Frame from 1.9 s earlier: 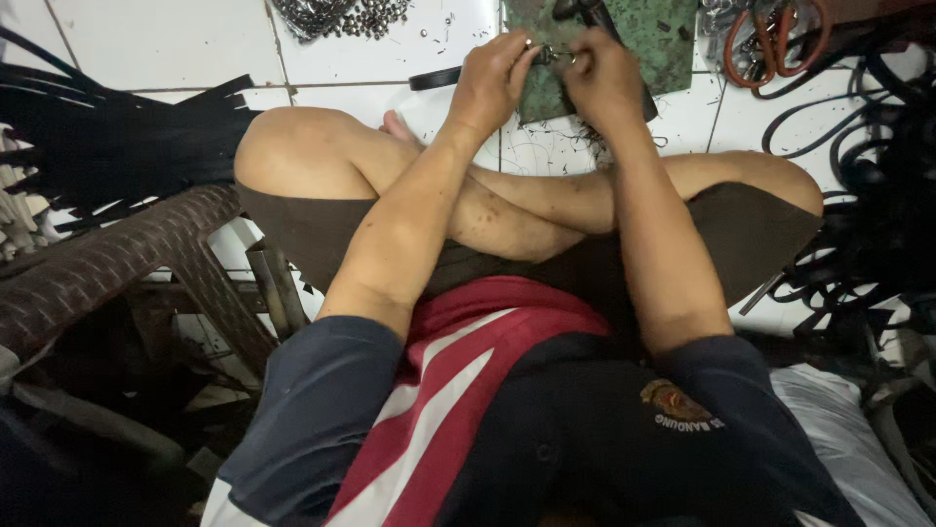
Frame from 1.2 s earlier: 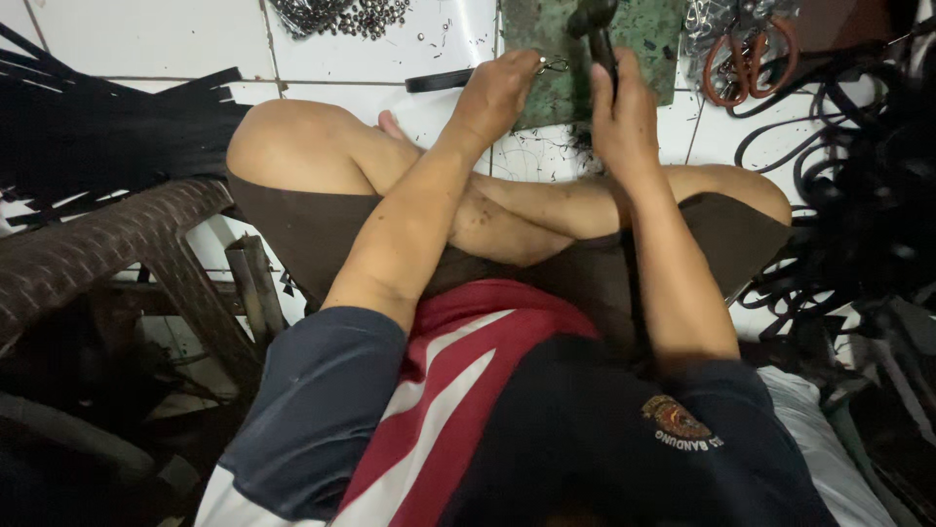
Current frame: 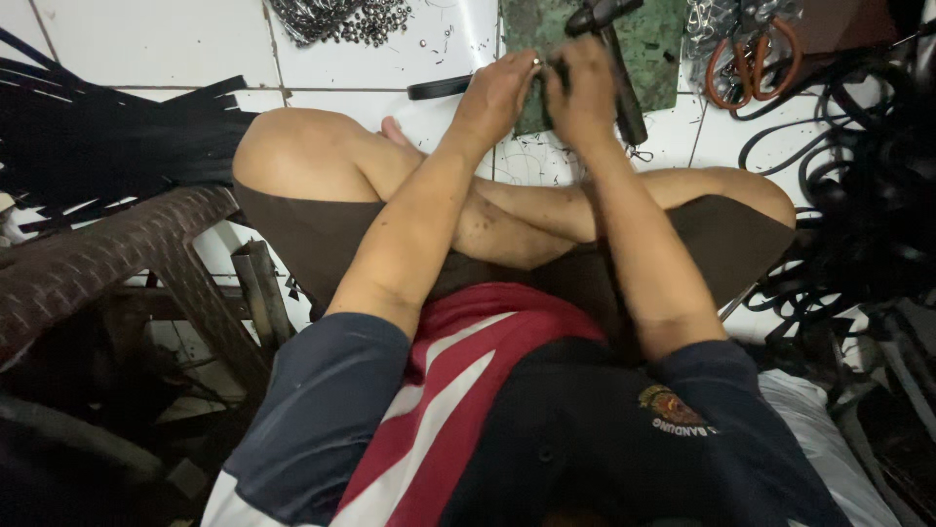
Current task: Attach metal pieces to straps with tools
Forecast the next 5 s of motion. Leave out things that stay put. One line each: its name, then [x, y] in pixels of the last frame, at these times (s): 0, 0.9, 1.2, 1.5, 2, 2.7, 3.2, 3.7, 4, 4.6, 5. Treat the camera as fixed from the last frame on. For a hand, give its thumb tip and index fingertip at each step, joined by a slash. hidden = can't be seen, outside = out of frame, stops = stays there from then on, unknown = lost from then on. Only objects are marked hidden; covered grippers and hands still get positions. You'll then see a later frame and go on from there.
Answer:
black looped strap with clasp: [453, 85] [439, 87] [451, 67] [521, 114] [531, 207] [364, 295] [38, 177] hidden hidden hidden hidden
thin metal punch: hidden hidden hidden [546, 224] [510, 251] hidden hidden hidden hidden [200, 130] [160, 63]
left hand: [535, 70]/[528, 73] [517, 80]/[504, 53] [514, 88]/[530, 76] [568, 170]/[563, 174] [553, 232]/[555, 205] [367, 259]/[385, 246] outside outside [179, 131]/[192, 107] [210, 115]/[227, 121] [175, 47]/[174, 71]
right hand: [552, 70]/[552, 61] [539, 71]/[536, 50] [563, 89]/[569, 75] [598, 167]/[612, 161] [578, 189]/[596, 180] [578, 167]/[567, 163] [593, 171]/[593, 161] [598, 165]/[596, 158] [595, 159]/[594, 153] [591, 184]/[595, 176] [588, 172]/[592, 167]

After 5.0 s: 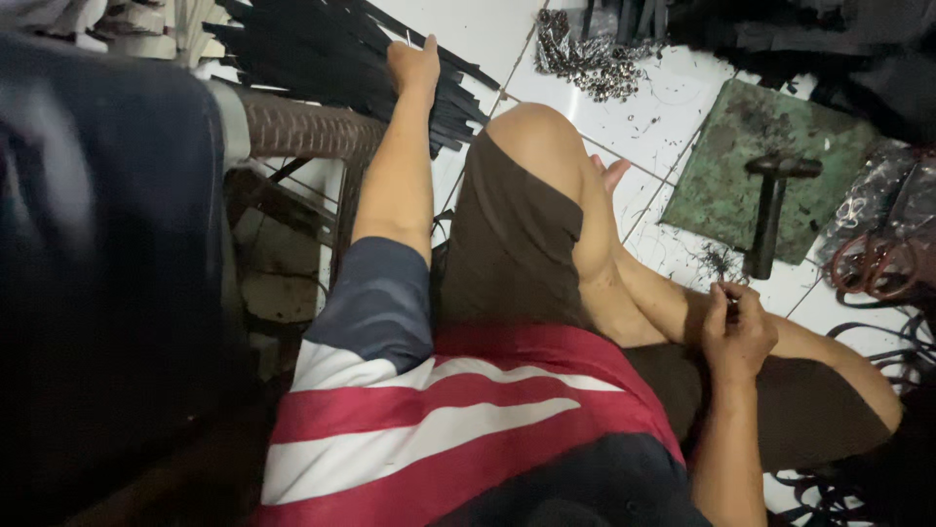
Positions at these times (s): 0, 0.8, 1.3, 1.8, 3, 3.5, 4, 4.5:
flat black strap: hidden hidden [465, 75] [485, 48] hidden hidden hidden hidden
flat black strap: hidden hidden hidden hidden hidden [456, 77] [515, 111] [646, 185]
thin metal punch: [408, 38] [417, 35] [423, 32] [443, 78] hidden [455, 88] [500, 109] [604, 159]
left hand: [431, 34]/[410, 49] [438, 48]/[418, 50] [447, 46]/[428, 45] [464, 18]/[444, 27] unknown
right hand: [719, 288]/[723, 286] [710, 280]/[714, 278] [709, 277]/[714, 278] [709, 283]/[713, 281] [711, 284]/[715, 287] [717, 284]/[715, 282] [719, 281]/[722, 280] [733, 314]/[730, 310]

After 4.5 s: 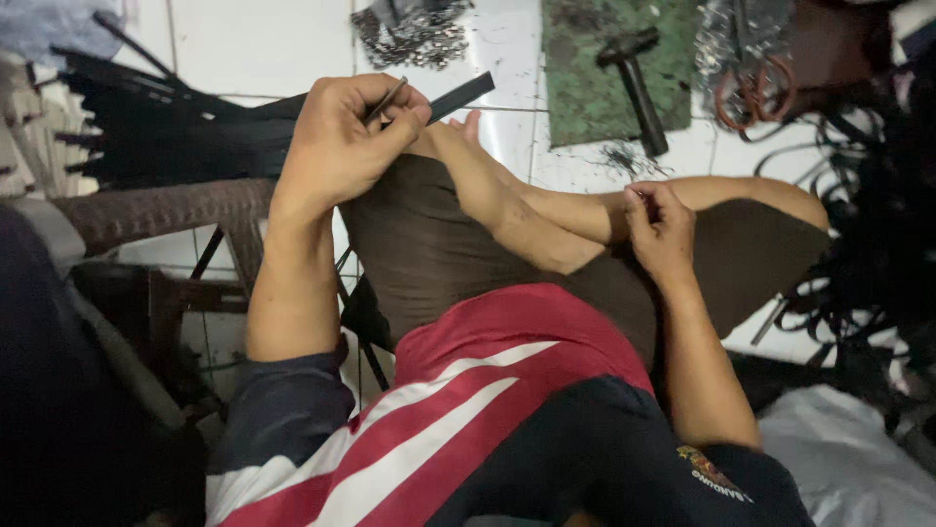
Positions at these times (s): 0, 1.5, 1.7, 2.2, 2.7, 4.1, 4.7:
flat black strap: [439, 105] [375, 35] [389, 55] [456, 62] [462, 56] [476, 69] [466, 69]
orange-handled scissors: [749, 79] [749, 79] [749, 79] [740, 92] [726, 128] [634, 138] [691, 70]
thin metal punch: [386, 100] hidden [501, 28] [571, 37] [573, 30] [578, 55] [571, 51]
left hand: [417, 112]/[420, 125] [388, 41]/[387, 30] [512, 40]/[503, 40] [592, 44]/[593, 49] [594, 36]/[593, 48] [596, 60]/[598, 73] [592, 52]/[582, 72]
right hand: [632, 194]/[629, 193] [661, 215]/[656, 218] [633, 136]/[629, 137] [729, 88]/[756, 64] [701, 120]/[728, 91] [614, 157]/[642, 130] [682, 95]/[699, 57]

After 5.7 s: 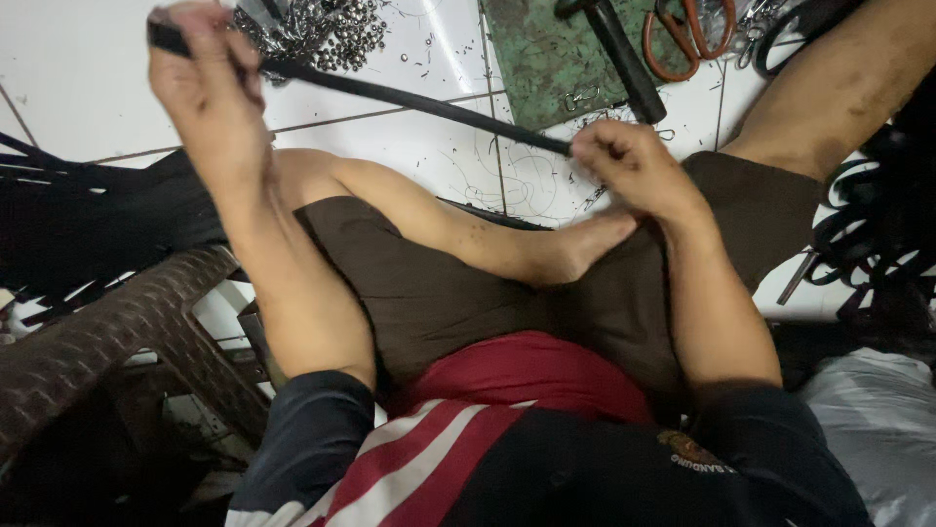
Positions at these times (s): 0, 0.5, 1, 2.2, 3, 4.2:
flat black strap: [366, 89] [482, 123] [287, 90] [358, 108] [375, 135] [383, 146]
thin metal punch: hidden hidden hidden [496, 95] [514, 102] [517, 94]
small metal snap clasp: [579, 101] [578, 99] [579, 100] [580, 103] [564, 115] [574, 111]
left hand: [186, 14]/[219, 19] [492, 46]/[475, 44] [206, 93]/[201, 24] [505, 103]/[495, 114] [538, 116]/[531, 126] [536, 121]/[524, 104]
right hand: [575, 149]/[576, 158] [577, 106]/[579, 84] [581, 101]/[587, 97] [577, 104]/[573, 97] [557, 103]/[544, 97] [549, 112]/[553, 114]

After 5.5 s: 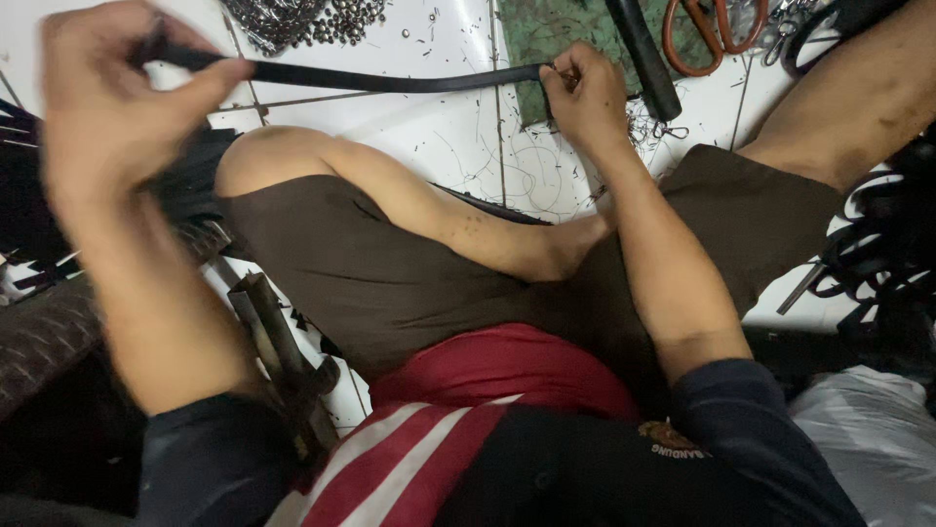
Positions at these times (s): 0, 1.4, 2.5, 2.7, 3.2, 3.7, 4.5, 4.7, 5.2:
flat black strap: [351, 81] [414, 101] [506, 79] [414, 105] [420, 102] [419, 102] [416, 103] [416, 103] [429, 98]
thin metal punch: hidden [519, 61] [519, 42] [526, 65] [531, 64] [533, 61] [532, 62] [532, 62] [540, 62]
left hand: [243, 57]/[212, 59] [530, 71]/[529, 65] [522, 52]/[518, 42] [531, 76]/[532, 71] [533, 73]/[533, 70] [532, 72]/[534, 68] [538, 72]/[532, 72] [535, 73]/[530, 71] [537, 85]/[521, 70]
right hand: [545, 69]/[560, 79] [552, 69]/[566, 59] [558, 72]/[566, 66] stops

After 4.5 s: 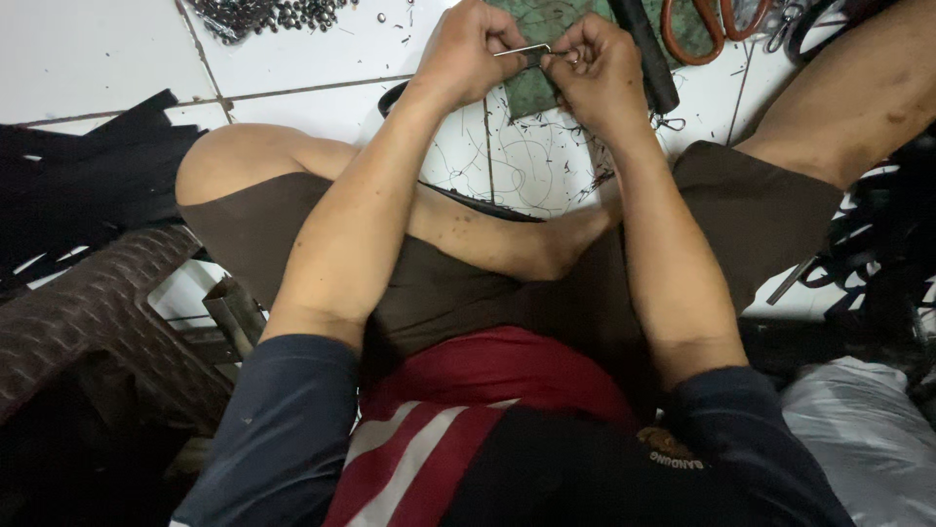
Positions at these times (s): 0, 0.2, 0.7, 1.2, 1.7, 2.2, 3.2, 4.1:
flat black strap: [395, 95] [395, 94] [408, 88] [410, 87] [409, 88] [410, 87] [449, 79] [421, 89]
thin metal punch: [519, 50] [519, 49] [527, 49] [527, 54] [528, 55] [528, 54] [515, 15] [495, 45]
left hand: [525, 60]/[519, 60] [523, 60]/[517, 59] [525, 74]/[507, 58] [524, 68]/[520, 61] [522, 68]/[519, 61] [517, 72]/[514, 61] [515, 25]/[513, 26] [518, 40]/[520, 42]

